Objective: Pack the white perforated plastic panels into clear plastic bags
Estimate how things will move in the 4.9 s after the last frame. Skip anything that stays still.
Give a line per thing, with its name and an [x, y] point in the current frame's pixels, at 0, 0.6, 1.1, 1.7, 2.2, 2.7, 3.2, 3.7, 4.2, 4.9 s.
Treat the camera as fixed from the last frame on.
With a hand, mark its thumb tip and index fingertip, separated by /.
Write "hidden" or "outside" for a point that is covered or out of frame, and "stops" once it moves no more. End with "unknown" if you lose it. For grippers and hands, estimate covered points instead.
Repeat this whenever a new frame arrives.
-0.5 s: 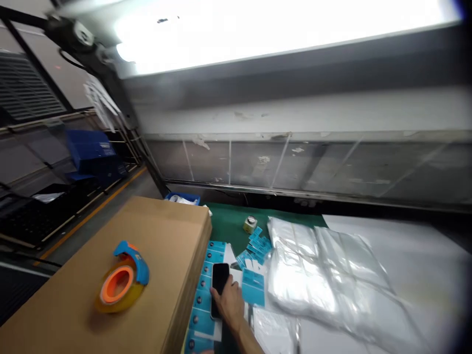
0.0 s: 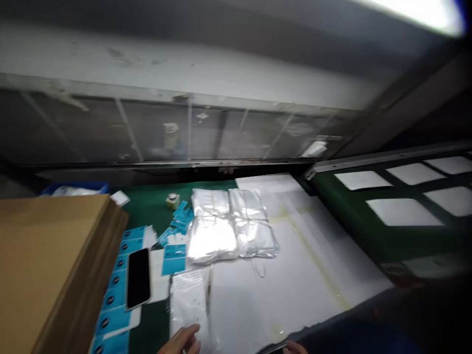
white perforated panel: [404, 211] [436, 215] outside [323, 305] [336, 308] [357, 295] [345, 285] [336, 282] [317, 257] [388, 286]
white perforated panel: [363, 180] [363, 180] [394, 170] [276, 288] hidden hidden hidden hidden hidden hidden
clear plastic bag: hidden hidden hidden hidden hidden hidden [261, 225] [268, 229] [310, 252] [326, 264]

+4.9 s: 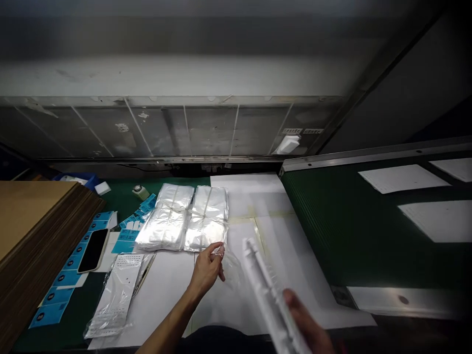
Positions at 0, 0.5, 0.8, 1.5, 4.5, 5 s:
white perforated panel: [273, 300] [238, 313] [229, 316] [233, 320] hidden hidden
white perforated panel: [442, 220] [442, 220] [442, 220] [442, 220] outside outside
white perforated panel: [403, 178] [403, 178] [403, 178] [403, 178] [382, 180] [272, 230]
clear plastic bag: [229, 265] [236, 237] [237, 246] [244, 253] hidden hidden
left hand: [222, 248]/[224, 245] [214, 260]/[218, 253] [204, 259]/[224, 266] [213, 285]/[233, 293] [426, 184]/[418, 177] [290, 249]/[288, 242]
right hand: [284, 300]/[278, 298] [258, 312]/[263, 291] [244, 313]/[247, 286] [250, 287]/[244, 279] outside [352, 257]/[331, 243]

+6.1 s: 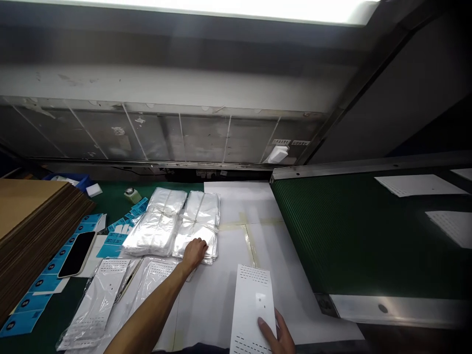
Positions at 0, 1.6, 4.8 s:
clear plastic bag: [198, 228] [234, 264] hidden
left hand: [209, 249]/[207, 246] [226, 254]/[228, 250] [267, 244]/[267, 227]

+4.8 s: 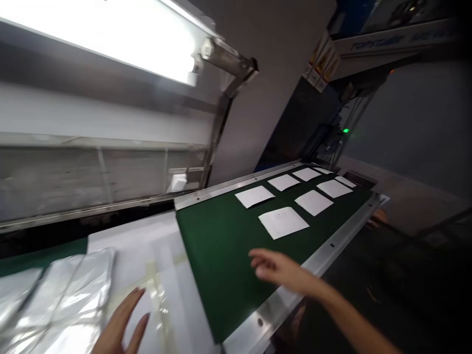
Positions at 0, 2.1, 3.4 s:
white perforated panel: [283, 222] outside outside
clear plastic bag: hidden [33, 348] outside
left hand: [145, 319]/[143, 291] outside outside
right hand: [261, 267]/[250, 253] outside outside

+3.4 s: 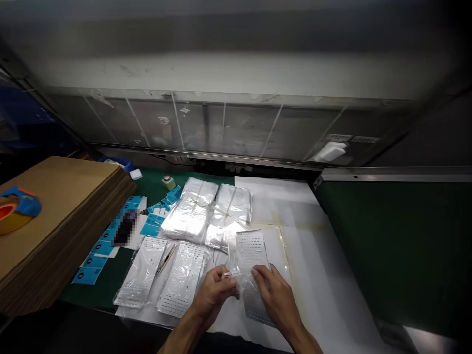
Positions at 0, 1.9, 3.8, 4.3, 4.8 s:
white perforated panel: [255, 270] [243, 346] [192, 295] [173, 284] hidden
clear plastic bag: [242, 264] [220, 274] [186, 296] [170, 284] hidden
left hand: [237, 277]/[227, 282] [204, 279]/[217, 275] [160, 306]/[186, 301] [168, 282]/[167, 271] unknown
right hand: [255, 272]/[253, 274] [242, 311]/[253, 279] [207, 275]/[219, 258] [188, 277]/[199, 264] [332, 337]/[313, 311]

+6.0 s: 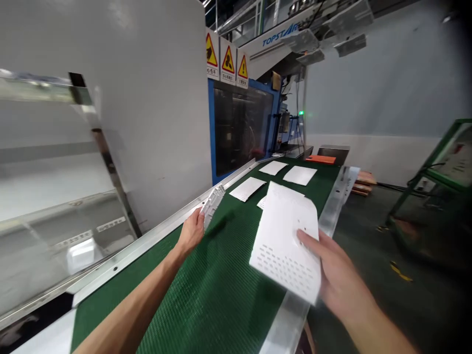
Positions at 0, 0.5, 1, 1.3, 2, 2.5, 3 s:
white perforated panel: [212, 206] outside hidden hidden hidden hidden hidden

